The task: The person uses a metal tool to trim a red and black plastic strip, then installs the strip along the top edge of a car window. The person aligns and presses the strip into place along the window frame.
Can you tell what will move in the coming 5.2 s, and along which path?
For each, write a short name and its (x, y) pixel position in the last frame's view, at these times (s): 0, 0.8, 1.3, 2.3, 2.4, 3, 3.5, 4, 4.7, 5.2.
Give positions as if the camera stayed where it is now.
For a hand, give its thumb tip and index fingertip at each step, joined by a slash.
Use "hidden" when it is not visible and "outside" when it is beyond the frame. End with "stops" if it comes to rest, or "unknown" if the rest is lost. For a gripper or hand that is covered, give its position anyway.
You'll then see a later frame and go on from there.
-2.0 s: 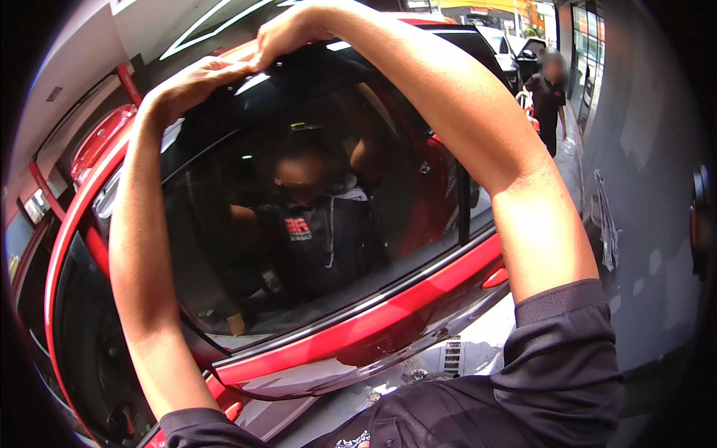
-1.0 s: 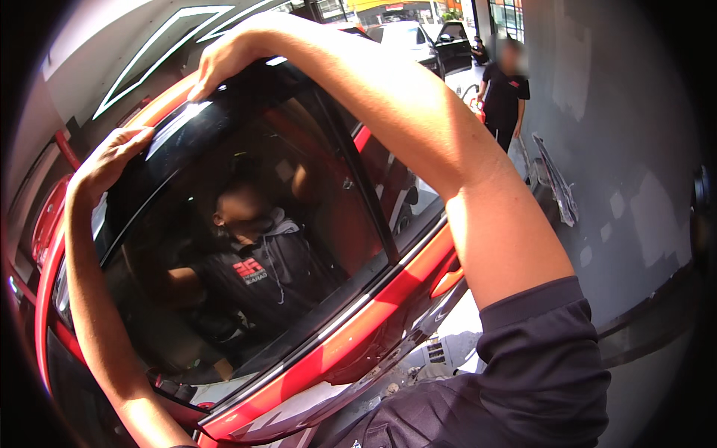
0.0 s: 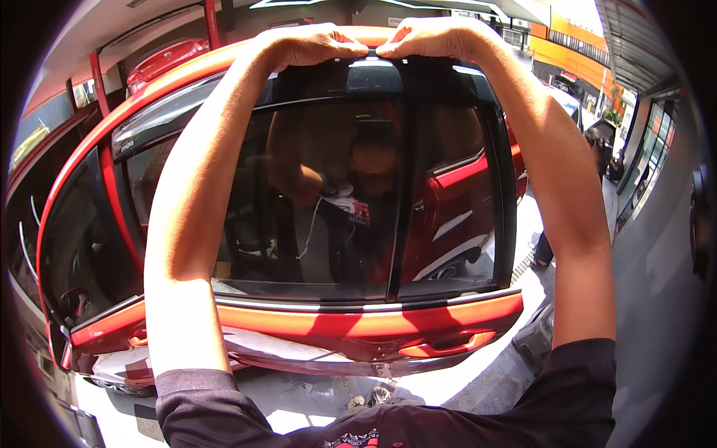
dark plastic window visor strip: (294, 85) (306, 77) (318, 74) (468, 82) (474, 76) (477, 77) (468, 83) (405, 68) (402, 66) (437, 82)
left hand: (361, 53)/(352, 61) (393, 51)/(372, 51) (394, 49)/(379, 47) (458, 67)/(459, 53) (466, 84)/(460, 53) (466, 85)/(458, 49) (468, 85)/(464, 55) (463, 90)/(427, 49) (405, 68)/(390, 42) (484, 88)/(473, 58)
right hand: (369, 58)/(378, 62) (434, 53)/(432, 51) (499, 91)/(470, 93) (500, 104)/(471, 97) (499, 106)/(471, 97) (494, 103)/(471, 104) (492, 96)/(469, 97) (491, 90)/(466, 88) (494, 94)/(468, 85) (501, 88)/(473, 113)

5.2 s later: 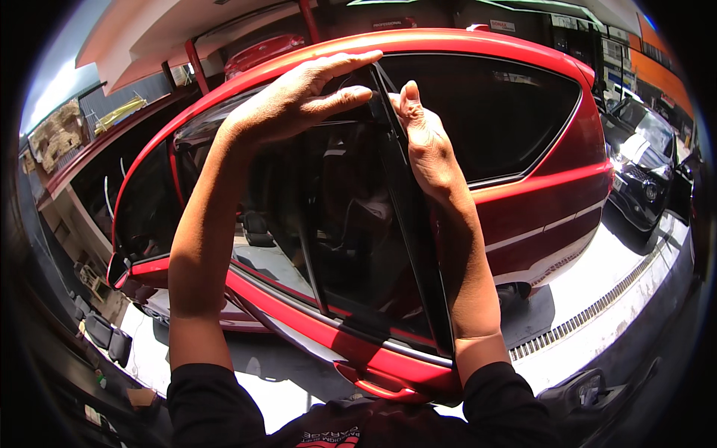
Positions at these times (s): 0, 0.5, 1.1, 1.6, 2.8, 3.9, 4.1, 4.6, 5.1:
dark plastic window visor strip: (274, 118) (287, 115) (254, 112) (257, 117) (234, 114) (240, 115) (247, 113) stops
left hand: (367, 98)/(378, 59) (359, 85)/(372, 74) (368, 84)/(375, 82) (402, 74)/(398, 59) (185, 143)/(181, 134) (270, 98)/(270, 83) (285, 96)/(284, 79) (338, 86)/(334, 66) (347, 91)/(346, 70)
right hand: (407, 89)/(383, 131) (374, 112)/(371, 128) (382, 104)/(375, 114) (407, 97)/(400, 120) (480, 102)/(475, 127) (442, 103)/(438, 125) (441, 102)/(438, 122) (418, 102)/(417, 104) (405, 112)/(399, 118)

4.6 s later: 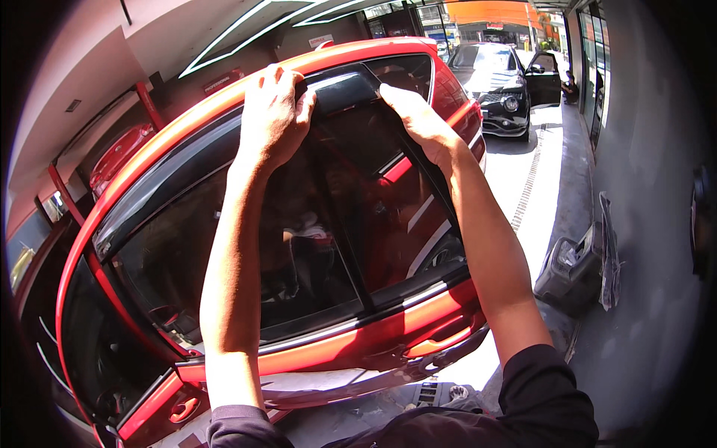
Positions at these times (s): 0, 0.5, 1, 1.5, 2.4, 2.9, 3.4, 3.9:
dark plastic window visor strip: (218, 148) (239, 132) (267, 117) (278, 115) (225, 136) (221, 150) (221, 150) (218, 144)
left hand: (311, 93)/(300, 78) (327, 91)/(317, 77) (338, 86)/(337, 70) (336, 85)/(337, 67) (340, 79)/(343, 59) (277, 92)/(264, 110) (289, 82)/(276, 102) (356, 66)/(335, 80)
right hand: (382, 87)/(369, 94) (369, 100)/(358, 109) (361, 105)/(347, 112) (354, 112)/(345, 115) (340, 71)/(331, 79) (356, 64)/(347, 84) (376, 68)/(368, 65) (389, 85)/(372, 80)

